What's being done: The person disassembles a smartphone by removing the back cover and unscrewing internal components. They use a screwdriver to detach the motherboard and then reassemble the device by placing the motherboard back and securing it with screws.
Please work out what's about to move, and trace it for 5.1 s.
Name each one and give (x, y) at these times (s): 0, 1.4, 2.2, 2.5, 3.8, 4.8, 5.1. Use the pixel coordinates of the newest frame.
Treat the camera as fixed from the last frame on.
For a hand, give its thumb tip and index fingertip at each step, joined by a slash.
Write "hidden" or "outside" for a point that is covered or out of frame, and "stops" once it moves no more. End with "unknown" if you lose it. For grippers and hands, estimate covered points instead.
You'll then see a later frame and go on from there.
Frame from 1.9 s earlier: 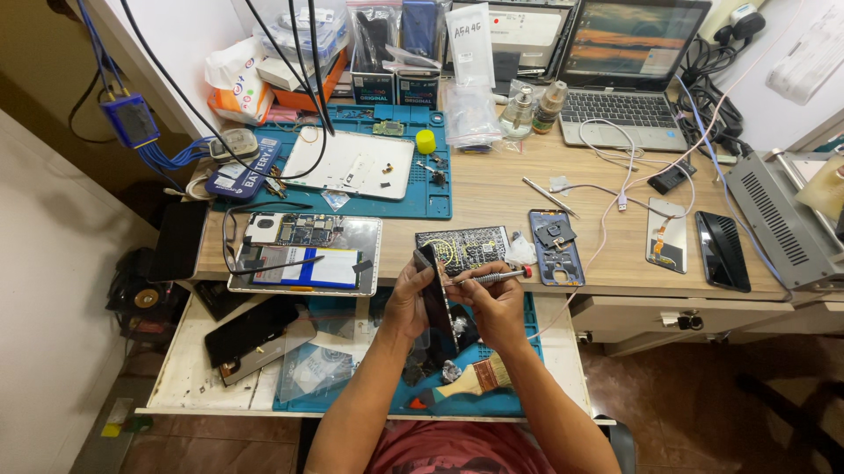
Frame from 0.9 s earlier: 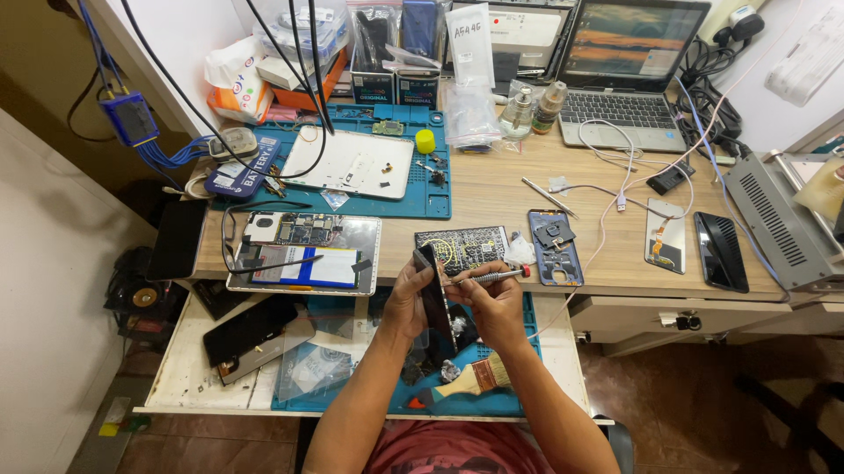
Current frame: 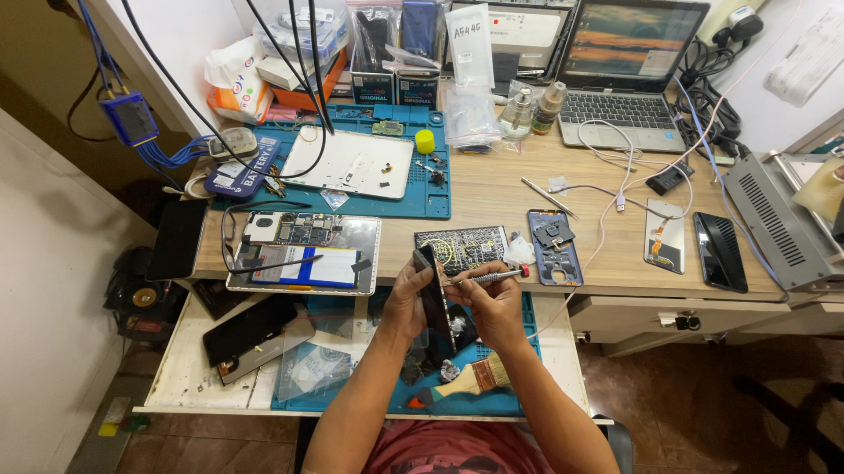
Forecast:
left hand: (435, 277)/(431, 268) (434, 278)/(432, 268) (435, 278)/(431, 268) (437, 277)/(433, 268) (439, 277)/(436, 269) (436, 271)/(421, 263) (397, 261)/(424, 254)
right hand: (468, 288)/(476, 280) (466, 288)/(476, 281) (466, 288)/(476, 281) (467, 289)/(476, 281) (468, 289)/(478, 282) (457, 298)/(451, 292) (459, 295)/(455, 292)

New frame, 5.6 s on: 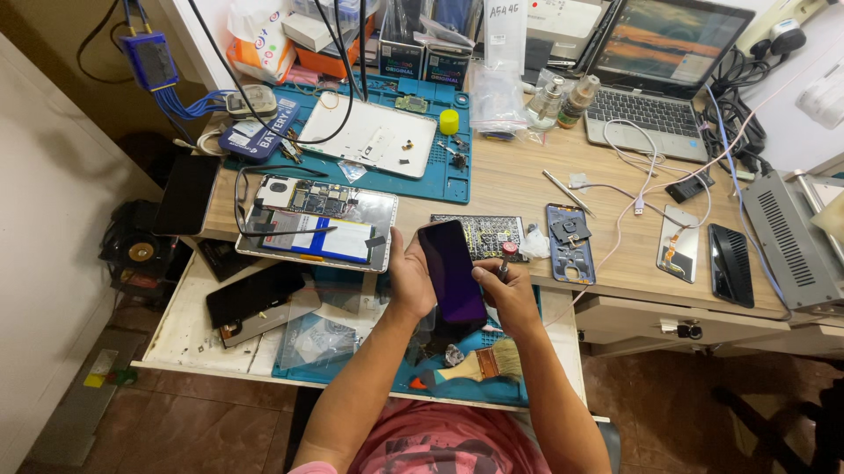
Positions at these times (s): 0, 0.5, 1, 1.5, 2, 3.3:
black smartphone: (452, 274) (452, 273) (454, 271) (458, 270) (457, 272) (472, 266)
silver screwdriver with red cap: (502, 270) (504, 270) (504, 269) (506, 266) (505, 265) (522, 263)
left hand: (391, 237)/(438, 231) (389, 236)/(439, 230) (389, 237)/(439, 228) (393, 233)/(441, 224) (391, 235)/(434, 229) (464, 282)/(456, 230)
right hand: (478, 278)/(471, 274) (478, 278)/(472, 276) (481, 275)/(473, 274) (480, 270)/(474, 266) (482, 272)/(476, 270) (486, 267)/(485, 258)

